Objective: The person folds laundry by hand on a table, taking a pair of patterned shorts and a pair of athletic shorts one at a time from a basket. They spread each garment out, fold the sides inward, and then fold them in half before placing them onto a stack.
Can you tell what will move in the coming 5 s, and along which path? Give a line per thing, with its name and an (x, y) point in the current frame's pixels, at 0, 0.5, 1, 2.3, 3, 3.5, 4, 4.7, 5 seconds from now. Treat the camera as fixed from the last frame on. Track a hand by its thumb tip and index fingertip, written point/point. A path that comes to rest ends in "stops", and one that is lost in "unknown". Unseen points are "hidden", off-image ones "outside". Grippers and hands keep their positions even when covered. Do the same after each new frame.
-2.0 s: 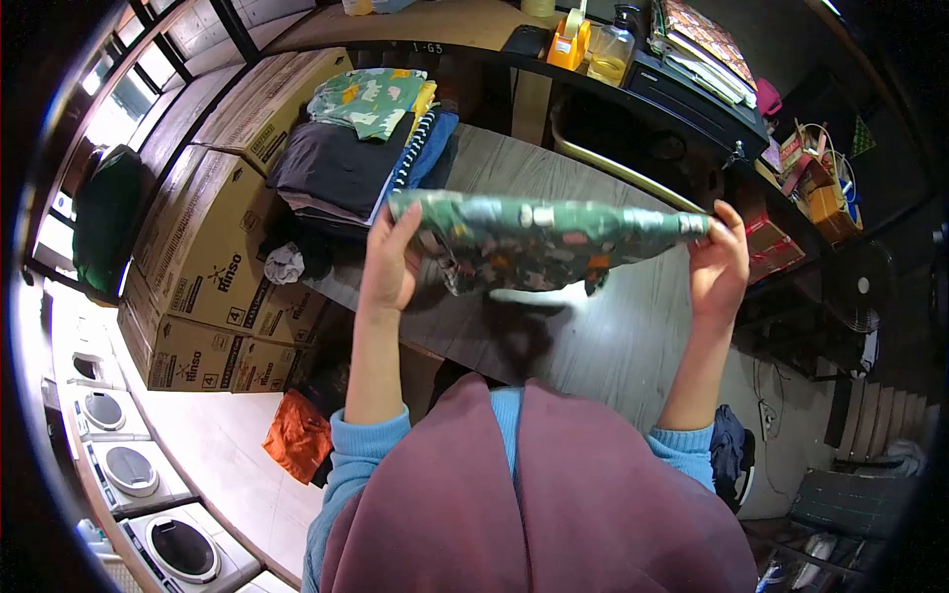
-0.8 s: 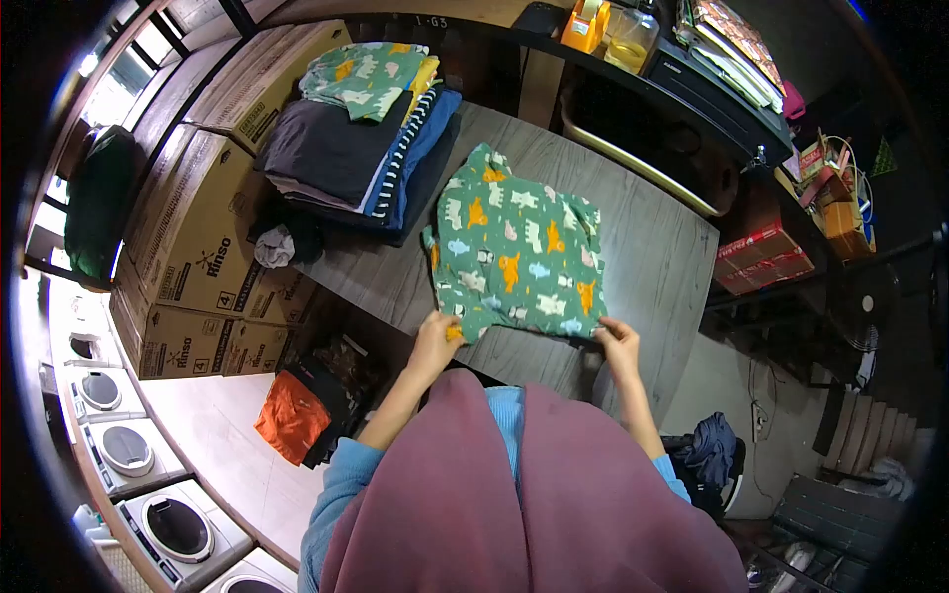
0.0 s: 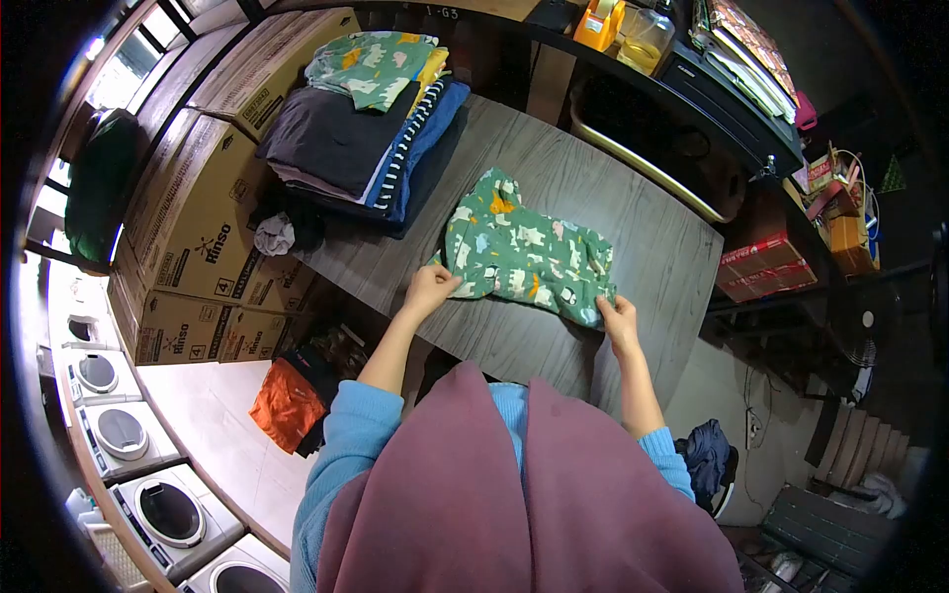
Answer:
green animal-print shorts: (526, 259) (552, 243) (570, 164) (528, 283) (532, 288) (537, 292) stops
left hand: (461, 277)/(448, 281) (441, 170)/(439, 168) (452, 137)/(446, 124) (456, 262)/(445, 263) (472, 258)/(469, 243) (512, 224)/(507, 211) (462, 259)/(465, 248) (506, 240)/(496, 226) (515, 272)/(503, 241)
right hand: (598, 297)/(596, 301) (726, 210)/(715, 203) (695, 178)/(686, 193) (562, 324)/(577, 298) (587, 311)/(598, 293) (609, 273)/(614, 268) (596, 323)/(609, 310) (618, 300)/(629, 294) (643, 313)/(648, 313)

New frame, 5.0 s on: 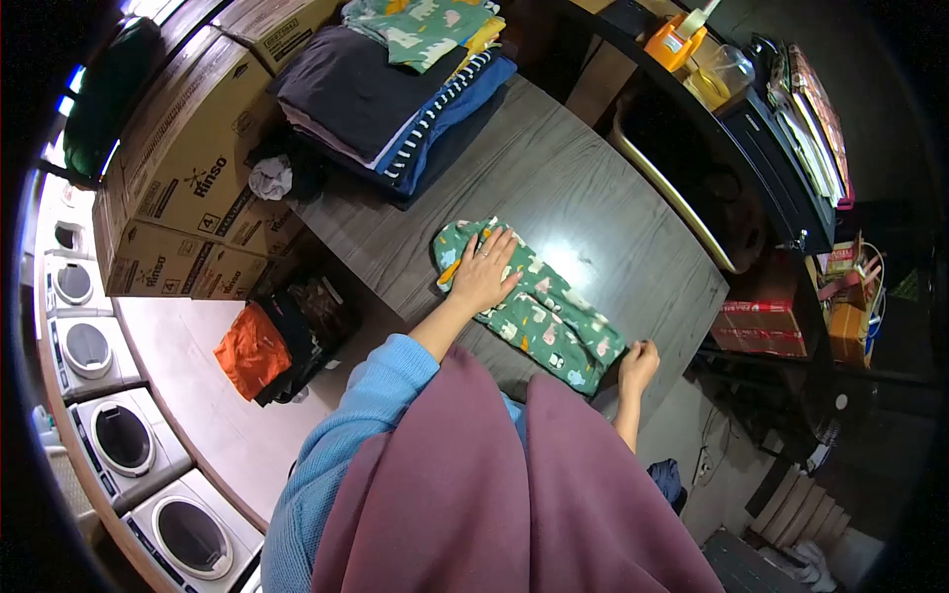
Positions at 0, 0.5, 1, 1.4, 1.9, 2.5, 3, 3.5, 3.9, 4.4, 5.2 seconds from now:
green animal-print shorts: (531, 304) (533, 297) (497, 280) (513, 275) (501, 267) (441, 277) (332, 100) (336, 73) (320, 68) (319, 63) (322, 55)
left hand: (518, 275)/(513, 239) (524, 279)/(514, 239) (479, 232)/(490, 247) (487, 252)/(481, 225) (514, 286)/(508, 249) (428, 256)/(463, 264) (246, 104)/(289, 58) (289, 68)/(290, 53) (266, 70)/(259, 49) (263, 49)/(261, 47) (297, 75)/(297, 53)
right hand: (634, 344)/(639, 345) (603, 328)/(609, 333) (546, 260)/(557, 260) (502, 311)/(523, 277) (518, 301)/(546, 269) (446, 332)/(443, 317) (376, 151)/(384, 140) (405, 45)/(413, 56) (382, 50)/(406, 32) (341, 79)/(376, 42) (333, 75)/(357, 35)

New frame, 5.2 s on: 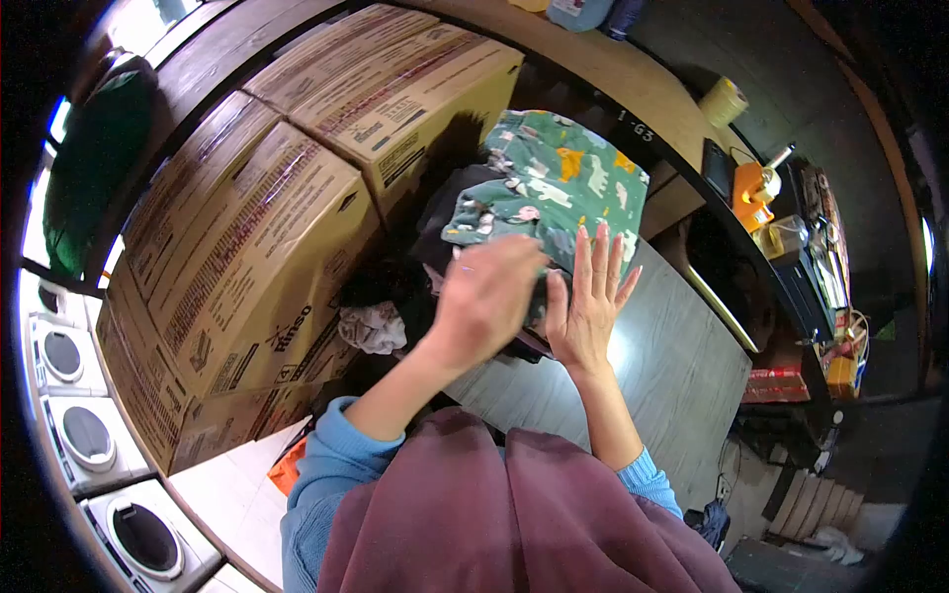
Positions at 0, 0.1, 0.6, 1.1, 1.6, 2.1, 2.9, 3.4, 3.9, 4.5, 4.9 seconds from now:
green animal-print shorts: (512, 230) (497, 238) (532, 243) (543, 263) (620, 321) stops
blue-gray athletic shorts: (713, 522) (713, 522) (713, 522) (713, 522) (713, 522) (731, 539) (785, 469) (664, 442) (656, 433) (761, 389) (719, 391)
left hand: (524, 280)/(537, 257) (565, 291)/(573, 255) (566, 249)/(565, 213) (547, 231)/(548, 197) (637, 404)/(646, 390) (686, 461)/(699, 448) (740, 448)/(771, 440) (634, 441)/(633, 431) (650, 410)/(646, 381) (773, 298)/(798, 281) (671, 441)/(677, 432)
right hand: (553, 278)/(585, 234) (554, 274)/(577, 231) (562, 261)/(577, 225) (626, 347)/(655, 317) (691, 554)/(710, 555) (727, 528)/(723, 530) (795, 508)/(789, 505) (698, 461)/(698, 454) (685, 448)/(687, 443) (792, 406)/(799, 401) (712, 459)/(714, 457)

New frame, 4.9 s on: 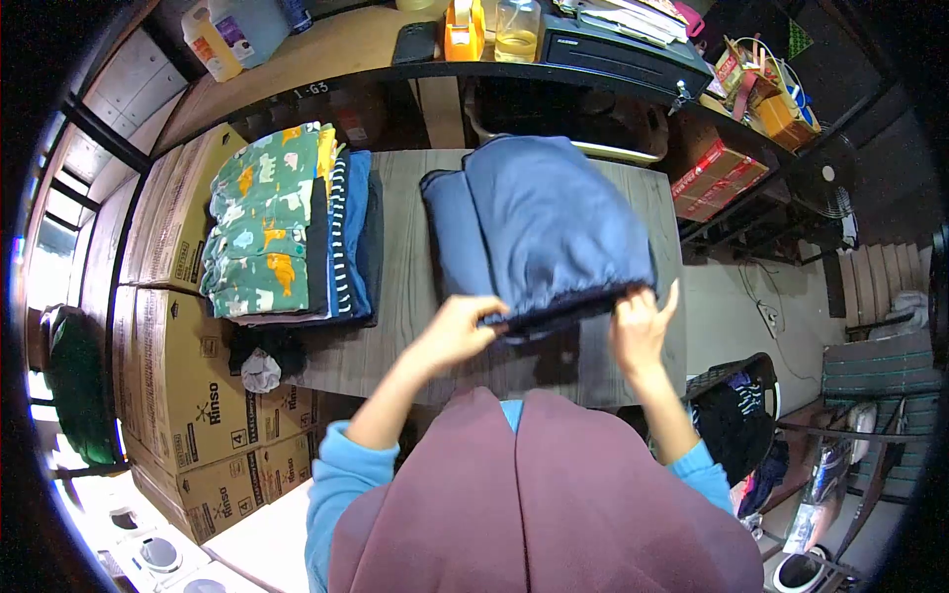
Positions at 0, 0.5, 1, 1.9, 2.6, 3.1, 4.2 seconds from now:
blue-gray athletic shorts: (541, 234) (533, 260) (544, 244) (646, 236) (699, 261) (729, 230) (541, 289)
left hand: (501, 329)/(506, 315) (563, 330)/(559, 313) (531, 258)/(543, 250) (446, 67)/(426, 36) (554, 37)/(588, 38) (724, 66)/(710, 43) (480, 312)/(458, 282)
right hand: (622, 315)/(622, 312) (575, 343)/(587, 310) (553, 358)/(559, 344) (795, 239)/(800, 223) (812, 261)/(809, 248) (835, 241)/(845, 225) (570, 324)/(578, 294)

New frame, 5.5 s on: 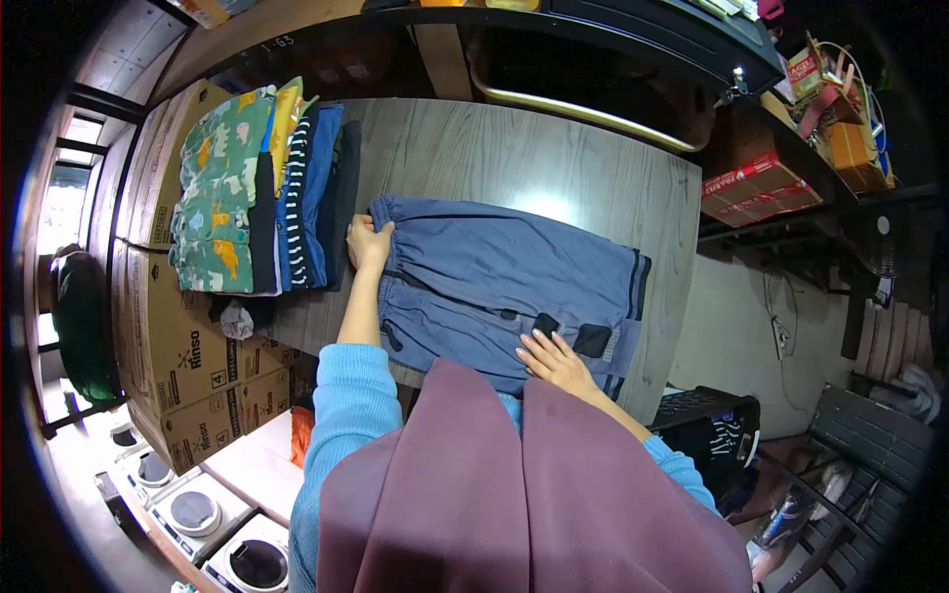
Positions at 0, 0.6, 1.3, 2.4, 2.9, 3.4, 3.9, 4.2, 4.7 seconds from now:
blue-gray athletic shorts: (507, 289) (495, 273) (488, 278) (418, 277) (418, 276) (405, 297) (394, 223) (430, 204) (475, 301)
left hand: (391, 225)/(369, 219) (502, 325)/(512, 302) (522, 351)/(527, 332) (420, 341)/(422, 330) (422, 351)/(432, 358) (336, 350)/(356, 356) (266, 229)/(286, 232) (324, 256)/(324, 279) (386, 320)/(380, 321)
right hand: (530, 372)/(520, 351) (522, 353)/(515, 333) (597, 308)/(613, 313) (470, 173)/(479, 161) (490, 206)/(492, 198) (477, 170)/(481, 173) (553, 94)/(550, 74) (587, 185)/(589, 166) (589, 299)/(597, 288)

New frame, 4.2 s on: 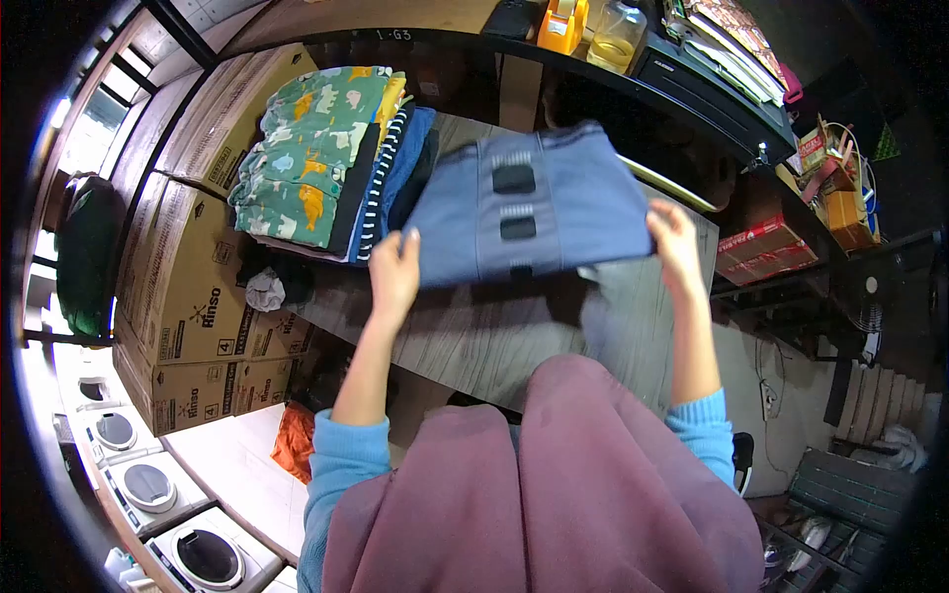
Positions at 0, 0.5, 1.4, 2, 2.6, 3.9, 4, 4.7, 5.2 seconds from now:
blue-gray athletic shorts: (526, 208) (529, 309) (533, 290) (527, 299) (543, 112) (493, 257) (473, 263) (562, 224) (542, 147)
left hand: (415, 231)/(403, 255) (441, 313)/(432, 314) (451, 230)/(446, 234) (469, 238)/(456, 237) (399, 45)/(368, 52) (442, 395)/(442, 392) (423, 376)/(419, 376) (240, 151)/(220, 107) (357, 29)/(362, 10)
right hand: (648, 218)/(648, 205) (625, 321)/(631, 314) (614, 239)/(618, 240) (592, 241)/(600, 246) (706, 86)/(704, 60) (450, 276)/(439, 270) (485, 256)/(478, 235) (846, 176)/(860, 175) (758, 74)/(756, 56)

